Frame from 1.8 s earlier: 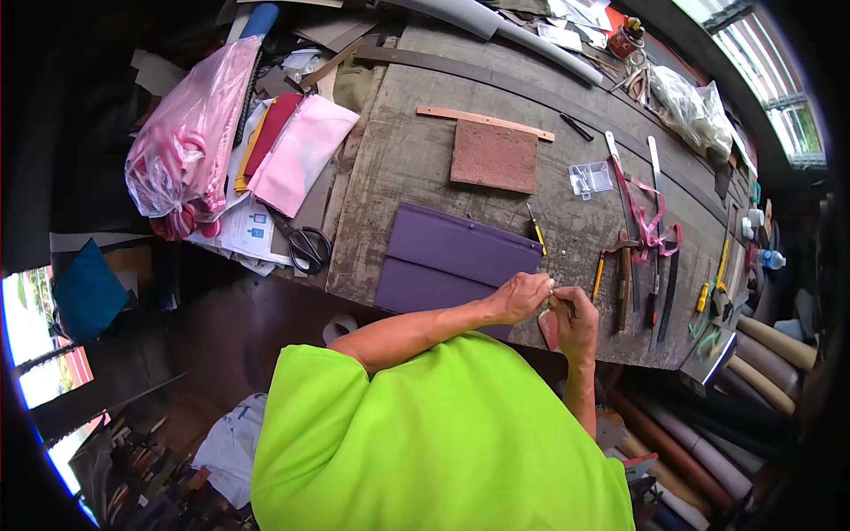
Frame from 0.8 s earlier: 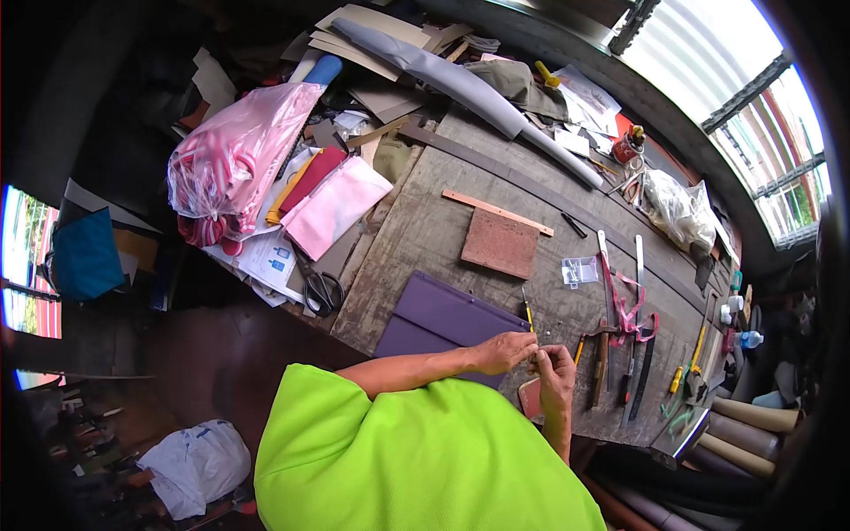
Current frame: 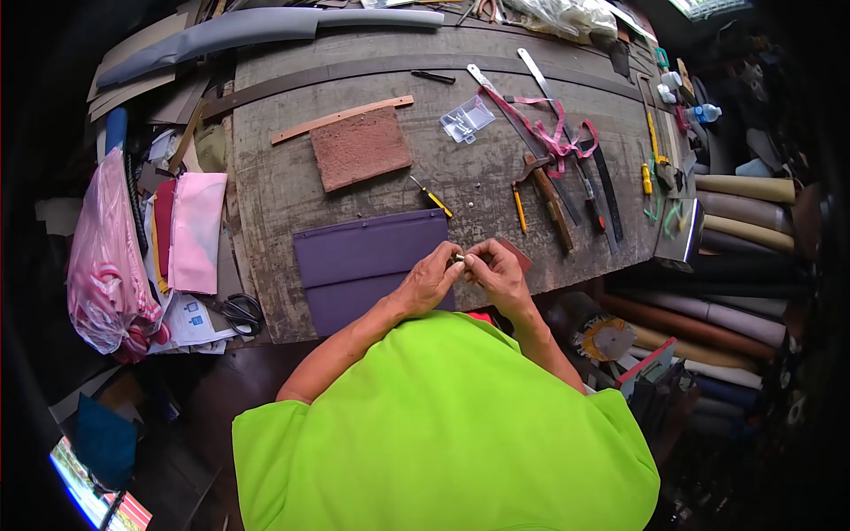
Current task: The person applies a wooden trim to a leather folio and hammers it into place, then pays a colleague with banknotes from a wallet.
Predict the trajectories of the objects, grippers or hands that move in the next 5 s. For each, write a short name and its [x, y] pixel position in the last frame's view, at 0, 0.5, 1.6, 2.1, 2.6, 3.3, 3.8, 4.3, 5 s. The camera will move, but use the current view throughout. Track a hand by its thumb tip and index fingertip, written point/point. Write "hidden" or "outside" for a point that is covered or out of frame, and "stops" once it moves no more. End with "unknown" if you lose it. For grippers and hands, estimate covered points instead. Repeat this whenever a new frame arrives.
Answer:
purple leather folio: [373, 268] [373, 268] [373, 268] [373, 268] [374, 266] [362, 264] [355, 273] stops
small metal screw: [460, 258] [467, 249] [401, 236] [372, 245] [345, 231] [311, 213] [296, 245] [295, 246] hidden
left hand: [461, 256]/[458, 261] [466, 242]/[458, 256] [397, 234]/[404, 244] [348, 239]/[354, 247] [298, 238]/[290, 235] [292, 245]/[290, 238] [294, 255]/[287, 246] stops
right hand: [469, 255]/[467, 258] [472, 250]/[470, 250] [456, 206]/[460, 192] [376, 244]/[379, 242] [419, 193]/[421, 187] [315, 211]/[310, 209] [302, 244]/[299, 247] [302, 246]/[299, 248] [301, 246]/[297, 237]

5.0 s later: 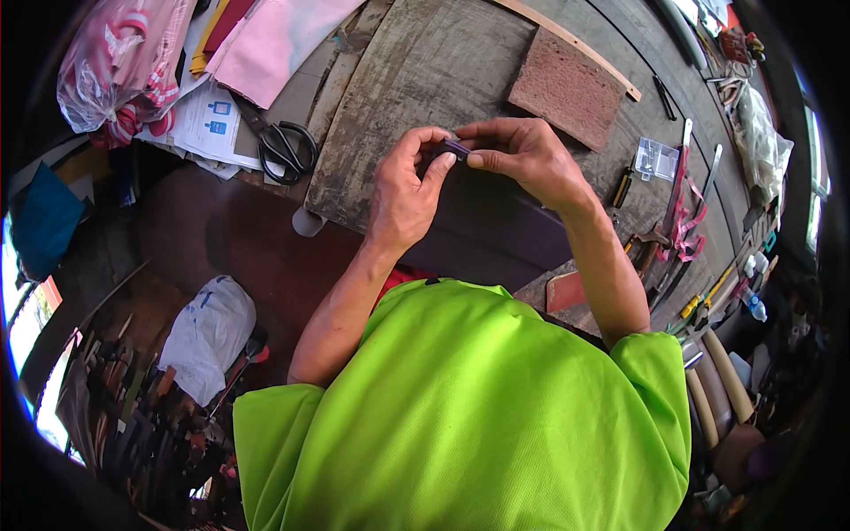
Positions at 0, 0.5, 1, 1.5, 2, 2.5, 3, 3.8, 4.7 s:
purple leather folio: [489, 226] [457, 217] [458, 219] [460, 219] stops
wooden trim strip with holes: [576, 42] [576, 42] [576, 42] [576, 42] [576, 42] [576, 42] [576, 42] [576, 44] [482, 181]
left hand: [449, 157]/[444, 135] [398, 140]/[393, 123] [411, 142]/[418, 132] [406, 150]/[422, 133] [426, 176]/[422, 142] [422, 181]/[415, 149] [430, 172]/[438, 139] [426, 165]/[410, 120] [405, 162]/[375, 139]
right hand: [468, 159]/[460, 135] [536, 178]/[538, 149] [508, 215]/[521, 185] [527, 222]/[554, 200] [523, 157]/[525, 148] [514, 221]/[537, 197] [517, 229]/[552, 205] [641, 101]/[648, 85] [560, 232]/[568, 220]

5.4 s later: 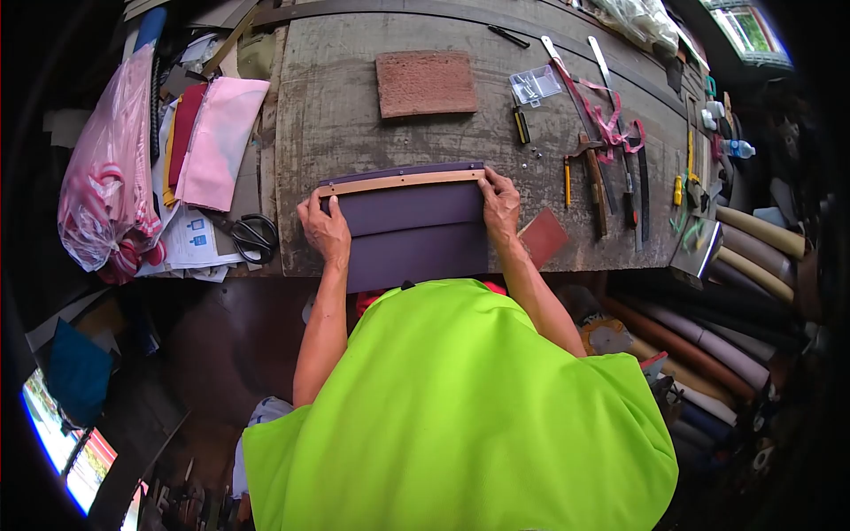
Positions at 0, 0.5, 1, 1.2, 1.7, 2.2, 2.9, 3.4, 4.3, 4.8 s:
right hand: [480, 181]/[487, 168] [480, 177]/[485, 168] [483, 178]/[487, 168] [484, 172]/[488, 163] [483, 168]/[485, 162] [483, 168]/[484, 162] [484, 166]/[483, 159] [482, 169]/[483, 163] [481, 162]/[481, 160] [480, 162]/[479, 157]

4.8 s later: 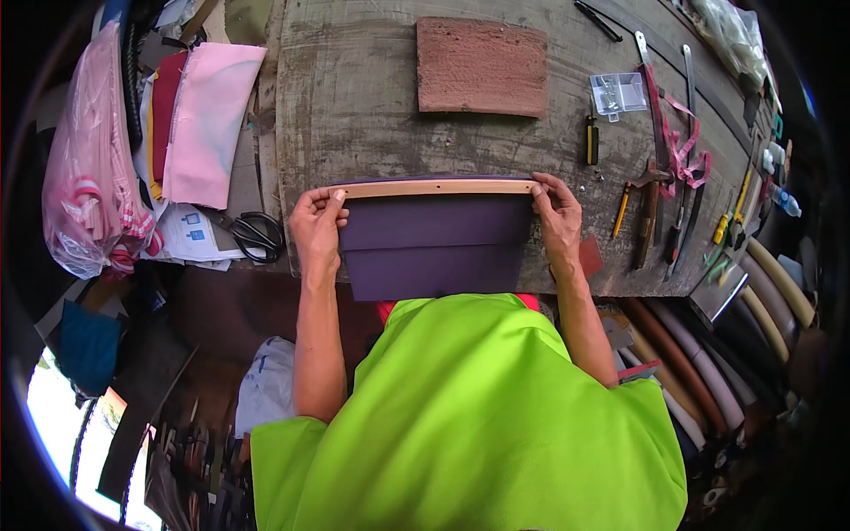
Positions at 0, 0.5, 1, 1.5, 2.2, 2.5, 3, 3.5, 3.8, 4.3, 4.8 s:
wooden trim strip with holes: [438, 187] [437, 186] [437, 186] [438, 185] [407, 226] [481, 256] [469, 317] [453, 358] [451, 364] [450, 378] [451, 369]
black and yellow screwdriver: [591, 139] [591, 139] [591, 139] [591, 139] [591, 139] [594, 134] [585, 236] [587, 318] [559, 324] [556, 317] [560, 326]
left hand: [340, 190]/[336, 190] [340, 187]/[336, 190] [339, 188]/[337, 190] [339, 186]/[337, 192] [383, 194]/[396, 169] [490, 238]/[501, 215] [483, 323]/[493, 285] [463, 373]/[468, 327] [453, 371]/[460, 342] [454, 383]/[458, 360] [452, 381]/[453, 354]
right hand: [536, 186]/[535, 176] [535, 185]/[532, 179] [534, 185]/[532, 178] [533, 186]/[533, 177] [482, 321]/[480, 309] [595, 146]/[612, 136] [601, 286]/[639, 265] [595, 369]/[598, 379] [554, 380]/[569, 358] [561, 353]/[554, 360] [563, 363]/[537, 352]

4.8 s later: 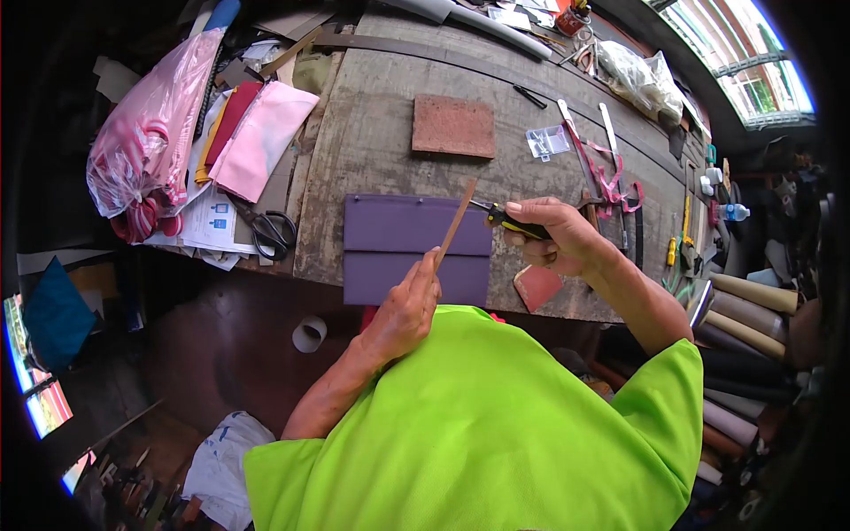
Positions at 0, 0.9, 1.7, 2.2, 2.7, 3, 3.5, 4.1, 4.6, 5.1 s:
wooden trim strip with holes: [433, 268] [430, 280] [428, 265] [434, 266] [424, 266] [418, 268] [408, 262] [347, 236] [272, 225] [285, 214]
black and yellow screwdriver: [509, 220] [530, 210] [462, 270] [465, 278] [459, 285] [453, 271] [442, 271] [381, 242] [363, 301] [366, 309]
left hand: [434, 290]/[435, 245] [426, 297]/[425, 269] [423, 288]/[431, 276] [438, 284]/[431, 288] [426, 282]/[421, 276] [421, 284]/[417, 281] [408, 277]/[403, 275] [354, 247]/[348, 244] [266, 224]/[290, 233] [282, 214]/[306, 233]
right hand: [509, 207]/[494, 224] [527, 203]/[520, 202] [465, 286]/[462, 257] [477, 295]/[460, 264] [454, 268]/[436, 285] [465, 283]/[445, 255] [433, 257]/[420, 277] [388, 255]/[379, 228] [366, 314]/[359, 289] [391, 321]/[367, 295]

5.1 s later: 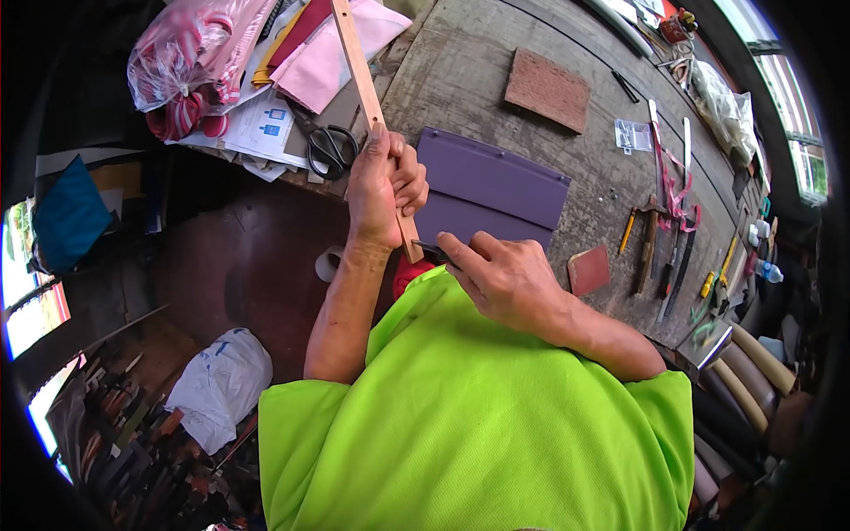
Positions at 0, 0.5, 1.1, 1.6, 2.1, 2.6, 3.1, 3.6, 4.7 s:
wooden trim strip with holes: [377, 125] [417, 146] [434, 150] [424, 180] [487, 132] [468, 120] [521, 140] [486, 212] [503, 146]
black and yellow screwdriver: [444, 255] [473, 261] [462, 259] [466, 273] [496, 236] [628, 210] [642, 166] stops
left hand: [373, 123]/[397, 153] [427, 149]/[434, 187] [445, 158]/[440, 193] [439, 190]/[443, 204] [501, 133]/[492, 162] [467, 106]/[481, 134] [528, 135]/[542, 155] [404, 164]/[406, 167] [430, 126]/[430, 132]
right hand: [467, 275]/[449, 239] [465, 267]/[466, 268] [478, 277]/[461, 244] [460, 253]/[441, 275] [506, 245]/[502, 218] [628, 212]/[633, 204] [566, 211]/[576, 175] [551, 249]/[538, 222] [514, 159]/[517, 141]

